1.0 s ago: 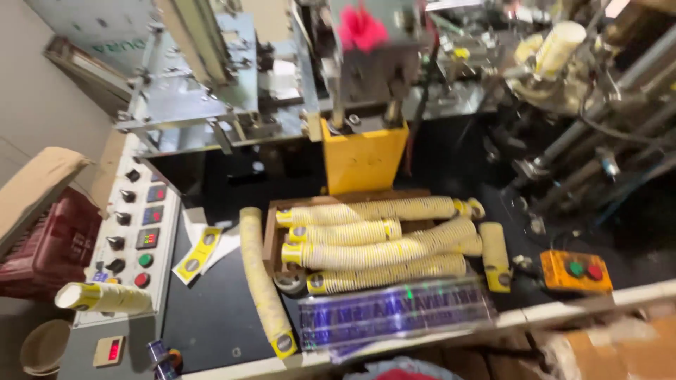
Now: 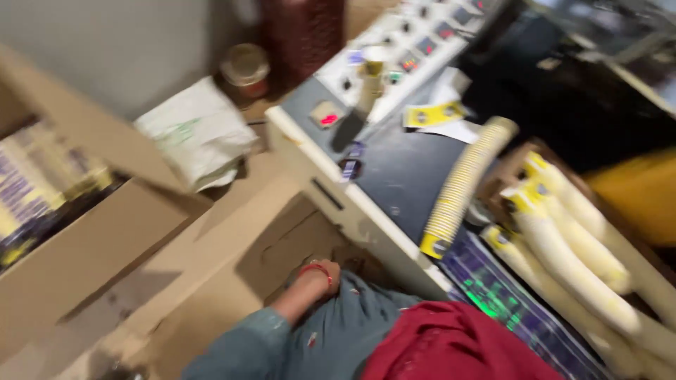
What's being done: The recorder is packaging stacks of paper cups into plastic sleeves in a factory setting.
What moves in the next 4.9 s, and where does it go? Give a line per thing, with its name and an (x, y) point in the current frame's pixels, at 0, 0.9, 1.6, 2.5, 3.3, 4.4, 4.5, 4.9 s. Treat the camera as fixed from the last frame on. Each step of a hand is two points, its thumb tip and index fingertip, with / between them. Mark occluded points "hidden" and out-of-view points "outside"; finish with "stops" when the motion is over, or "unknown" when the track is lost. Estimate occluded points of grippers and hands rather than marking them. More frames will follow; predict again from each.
clear plastic sleeve with purple print: (512, 306) (510, 322) (574, 372) outside outside outside outside outside
left hand: (340, 276)/(333, 271) (478, 300)/(480, 290) (499, 270)/(521, 267) outside outside (635, 375)/(650, 361) (637, 379)/outside (589, 301)/(577, 301)

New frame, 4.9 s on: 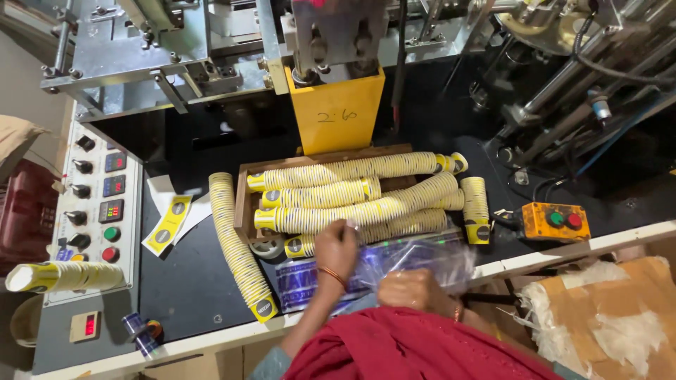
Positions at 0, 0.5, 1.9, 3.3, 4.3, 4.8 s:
clear plastic sleeve with purple print: (412, 262) (338, 246) (324, 304) (348, 223) (330, 222) (217, 188)
medium stack of yellow paper cups: (320, 195) (325, 193) (207, 274) (201, 266) stops
long stack of yellow paper cups: (331, 171) (331, 171) (331, 171) (329, 172) (389, 239) (318, 290)
short stack of yellow paper cups: hidden hidden hidden (441, 161) (416, 181) (416, 181)
left hand: (361, 225)/(361, 228) (286, 198)/(280, 202) (214, 344)/(222, 346) (314, 175)/(309, 170) (326, 212)/(335, 211) (201, 151)/(209, 145)
right hand: (390, 289)/(402, 287) (381, 188)/(391, 195) (363, 196)/(347, 193) (402, 168)/(399, 158) (364, 183)/(356, 156) (289, 244)/(255, 195)

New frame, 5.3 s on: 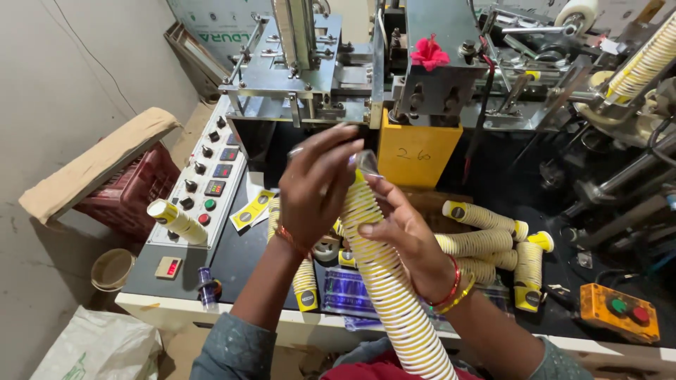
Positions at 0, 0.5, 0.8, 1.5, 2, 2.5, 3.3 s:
clear plastic sleeve with purple print: (362, 169) (345, 257) (342, 260) (368, 253) (363, 190) (497, 239) (408, 262)
long stack of yellow paper cups: (389, 280) (363, 288) (357, 283) (367, 271) (358, 199) (505, 244) (406, 268)
left hand: (353, 158)/(359, 145) (377, 350)/(387, 332) (401, 342)/(408, 321) (333, 175)/(331, 126) (367, 198)/(354, 150) (370, 173)/(381, 167) (398, 224)/(397, 213)
right hand: (367, 230)/(358, 184) (423, 374)/(388, 298) (443, 374)/(413, 305) (368, 189)/(356, 176) (390, 201)/(384, 180) (414, 149)/(404, 145) (418, 205)/(408, 180)

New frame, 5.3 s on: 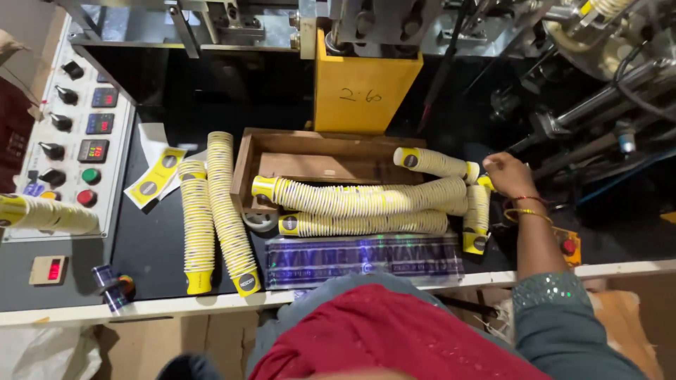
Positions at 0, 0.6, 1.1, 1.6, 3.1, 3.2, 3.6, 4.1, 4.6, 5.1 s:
short stack of yellow paper cups: (476, 218) (476, 218) (470, 223) (474, 225) (353, 158) stops
single yellow paper cup: (487, 183) (482, 189) (479, 194) (482, 202) hidden hidden hidden hidden hidden hidden
small stack of yellow paper cups: hidden hidden hidden hidden outside outside outside (585, 15) (422, 173) (438, 203)
right hand: (487, 162)/(492, 159) (446, 170)/(445, 159) (486, 193)/(479, 179) (490, 208)/(481, 191) (565, 46)/(585, 33) outside outside outside (423, 206)/(422, 155) (425, 236)/(434, 172)

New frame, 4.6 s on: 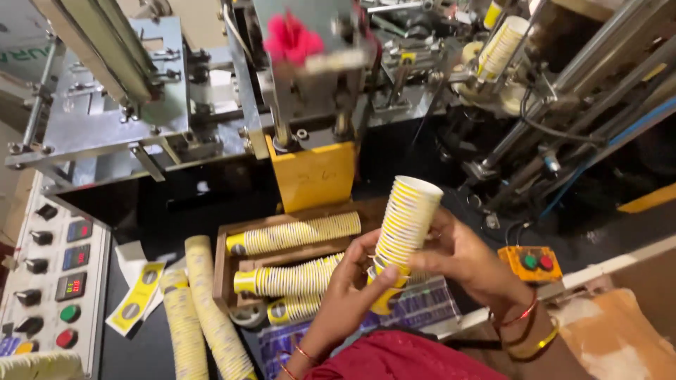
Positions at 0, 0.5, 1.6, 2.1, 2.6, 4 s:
small stack of yellow paper cups: (405, 232) (424, 253) (386, 259) (436, 181) (392, 210) (397, 217)
single yellow paper cup: hidden hidden (323, 245) (24, 371) (137, 368) (135, 377)
left hand: (397, 271)/(386, 229) (381, 276)/(404, 275) (302, 265)/(334, 249) (76, 357)/(32, 379) (149, 371)/(125, 360) (366, 252)/(367, 239)
right hand: (413, 259)/(401, 215) (422, 285)/(414, 227) (372, 310)/(374, 244) (412, 200)/(428, 178) (392, 215)/(387, 214) (421, 241)/(421, 222)

